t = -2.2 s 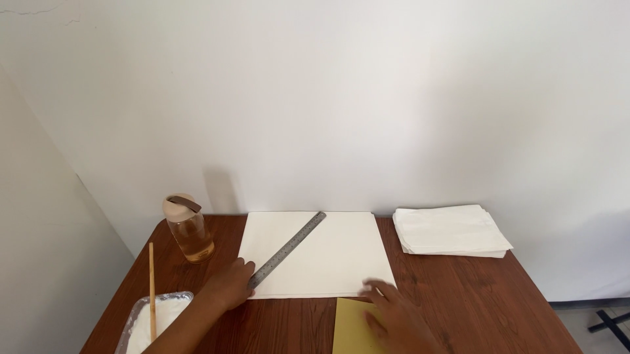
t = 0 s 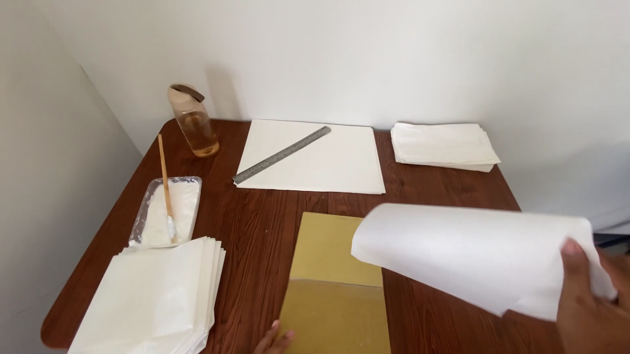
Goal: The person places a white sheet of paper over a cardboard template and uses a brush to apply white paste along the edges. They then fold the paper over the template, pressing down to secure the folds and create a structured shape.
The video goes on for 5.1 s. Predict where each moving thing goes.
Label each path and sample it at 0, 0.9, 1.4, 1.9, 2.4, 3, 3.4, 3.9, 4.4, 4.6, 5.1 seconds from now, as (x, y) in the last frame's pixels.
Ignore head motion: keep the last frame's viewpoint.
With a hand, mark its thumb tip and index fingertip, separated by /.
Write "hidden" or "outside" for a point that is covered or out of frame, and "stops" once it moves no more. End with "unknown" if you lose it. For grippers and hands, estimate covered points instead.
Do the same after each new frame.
white paper sheet: (472, 258) (379, 298) (391, 272) (282, 287) (288, 299) (303, 301) (329, 297) stops
yellow cardboard template: (337, 290) (255, 279) (330, 272) (344, 271) (352, 280) (362, 233) (337, 237) (333, 227) (335, 232) stops
left hand: outside/(295, 335) outside/(254, 353) outside/(334, 337) (322, 351)/(334, 316) (301, 332)/(325, 309) (306, 324)/(293, 269) (286, 300)/(284, 261) (284, 295)/(285, 254) (292, 293)/(284, 253) stops
right hand: (559, 242)/(568, 243) (398, 342)/(383, 340) outside/(394, 346) outside/(407, 341) outside/(420, 326) (400, 299)/(396, 284) (379, 308)/(391, 283) (357, 309)/(358, 293) (356, 317)/(361, 291) (358, 316)/(362, 292) (362, 322)/(363, 300)

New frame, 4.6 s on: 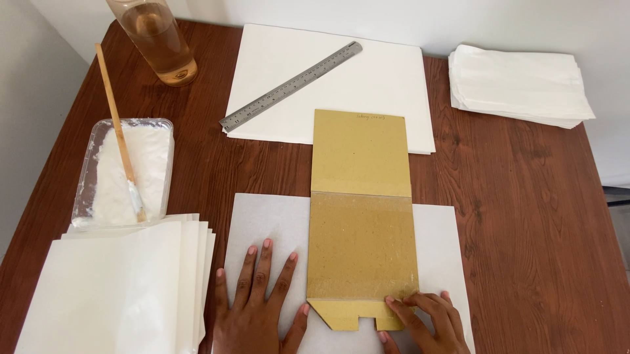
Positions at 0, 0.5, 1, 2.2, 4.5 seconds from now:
yellow cardboard template: (361, 218) (362, 221) (362, 222) (375, 218) (375, 218)
right hand: (385, 325)/(392, 298) (388, 329)/(392, 304) (376, 337)/(378, 299) (385, 321)/(382, 301) (387, 319)/(377, 305)

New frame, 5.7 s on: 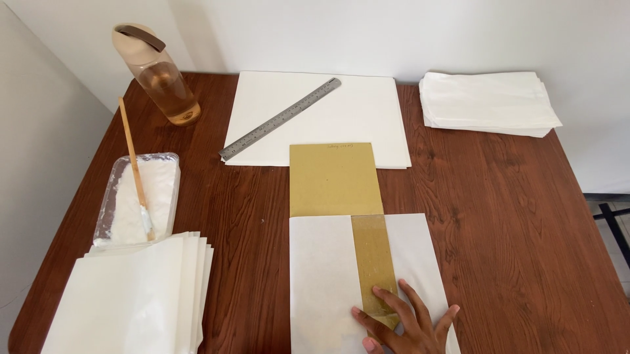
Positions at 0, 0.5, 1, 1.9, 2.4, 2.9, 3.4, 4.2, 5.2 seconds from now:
right hand: (362, 341)/(355, 309) (373, 333)/(355, 310) (371, 344)/(371, 299) (371, 341)/(373, 302) outside/(316, 327) outside unknown

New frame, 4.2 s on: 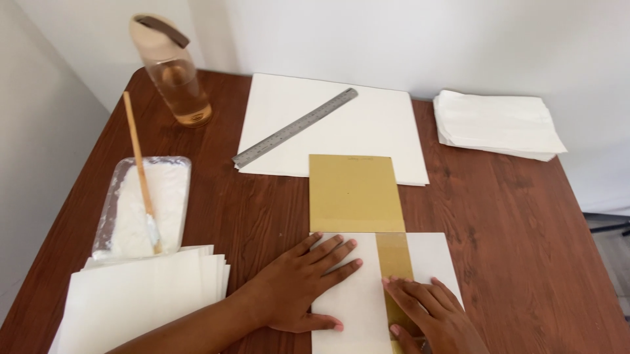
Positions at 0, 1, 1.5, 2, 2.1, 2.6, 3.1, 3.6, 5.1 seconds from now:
wooden paste brush: (141, 174) (141, 174) (121, 142) (209, 95) (286, 104) (457, 191) (477, 223) (446, 231) (487, 247)
left hand: (342, 327)/(359, 261) (336, 293)/(356, 269) unknown
right hand: (393, 325)/(386, 283) (126, 156)/(159, 166) (70, 127)/(103, 150) (159, 105)/(182, 123) (251, 97)/(258, 121) (469, 174)/(459, 192) (481, 221)/(475, 235) (443, 226)/(443, 241) (461, 253)/(455, 264)

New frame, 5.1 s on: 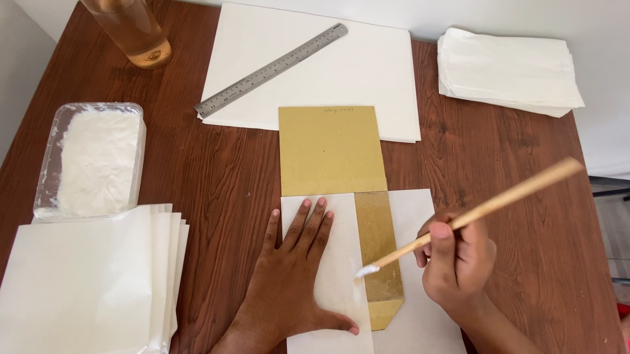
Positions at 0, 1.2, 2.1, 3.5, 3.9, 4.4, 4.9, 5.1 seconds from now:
wooden paste brush: (468, 218) (481, 221) (493, 219) (477, 283) (497, 283) (497, 288) (478, 310) (468, 241)
right hand: (436, 226)/(428, 236) (444, 222)/(437, 233) (463, 228)/(450, 235) (431, 269)/(426, 259) (457, 283)/(453, 293) (449, 302)/(437, 317) (437, 318)/(436, 323) (441, 251)/(431, 270)

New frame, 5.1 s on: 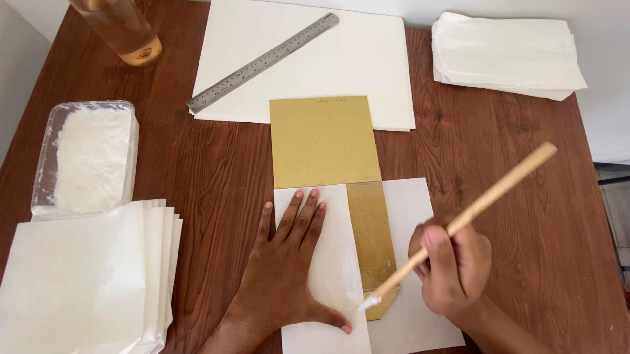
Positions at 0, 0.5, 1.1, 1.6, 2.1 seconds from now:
wooden paste brush: (456, 227) (455, 313) (463, 237) (417, 353) (413, 350)
left hand: (353, 334)/(321, 202) (354, 333)/(321, 202) (337, 317)/(328, 205) (338, 309)/(319, 204) (336, 313)/(318, 202)
right hand: (428, 238)/(420, 259) (448, 317)/(431, 305) (436, 259)/(424, 266) outside outside

